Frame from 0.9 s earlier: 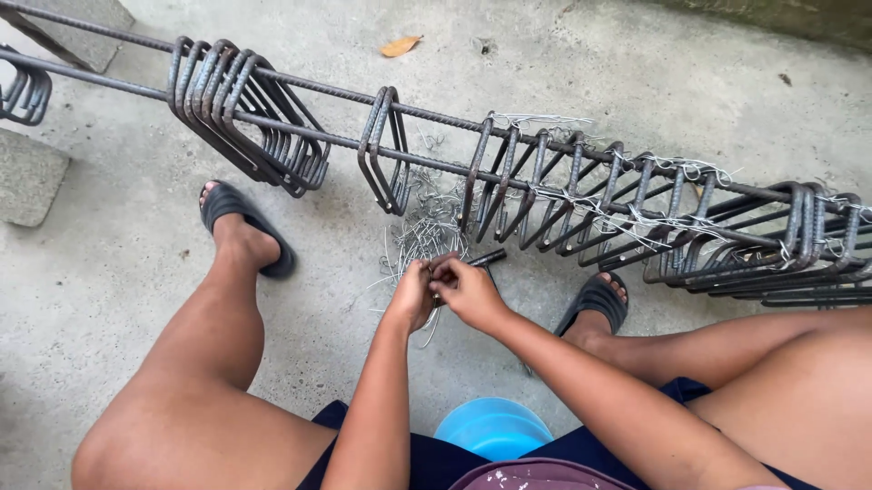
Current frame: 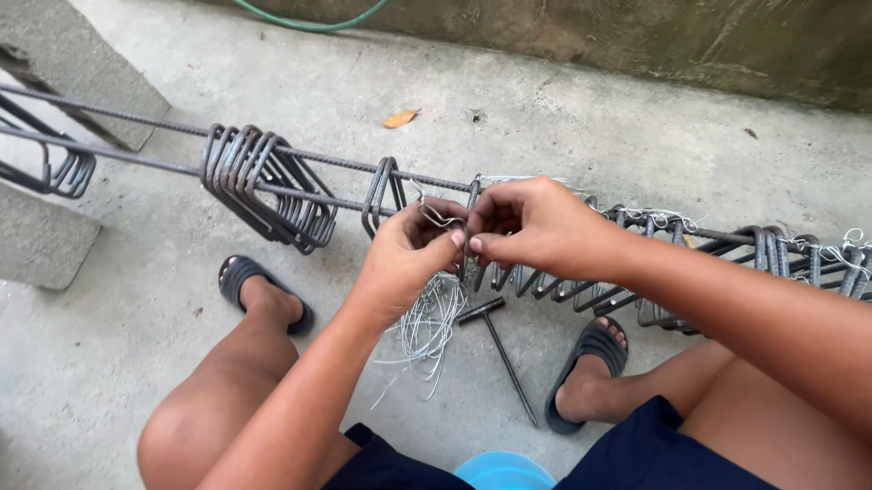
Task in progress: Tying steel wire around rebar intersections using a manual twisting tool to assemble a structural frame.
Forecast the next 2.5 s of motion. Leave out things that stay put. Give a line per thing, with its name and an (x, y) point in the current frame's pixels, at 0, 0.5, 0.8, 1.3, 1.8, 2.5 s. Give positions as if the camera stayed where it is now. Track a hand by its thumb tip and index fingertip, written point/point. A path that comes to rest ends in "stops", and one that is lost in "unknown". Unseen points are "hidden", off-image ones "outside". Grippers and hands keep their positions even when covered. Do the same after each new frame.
short bent piece of steel tie wire: (447, 222) (485, 168) (512, 180) (520, 186) (526, 193) (548, 203)
left hand: (463, 235)/(465, 213) (504, 176)/(501, 167) (526, 186)/(517, 179) (529, 198)/(525, 190) (510, 215)/(510, 203) (512, 232)/(508, 253)
right hand: (479, 247)/(477, 240) (517, 190)/(514, 184) (540, 196)/(539, 191) (555, 202)/(548, 204) (552, 187)/(546, 194) (574, 212)/(612, 227)

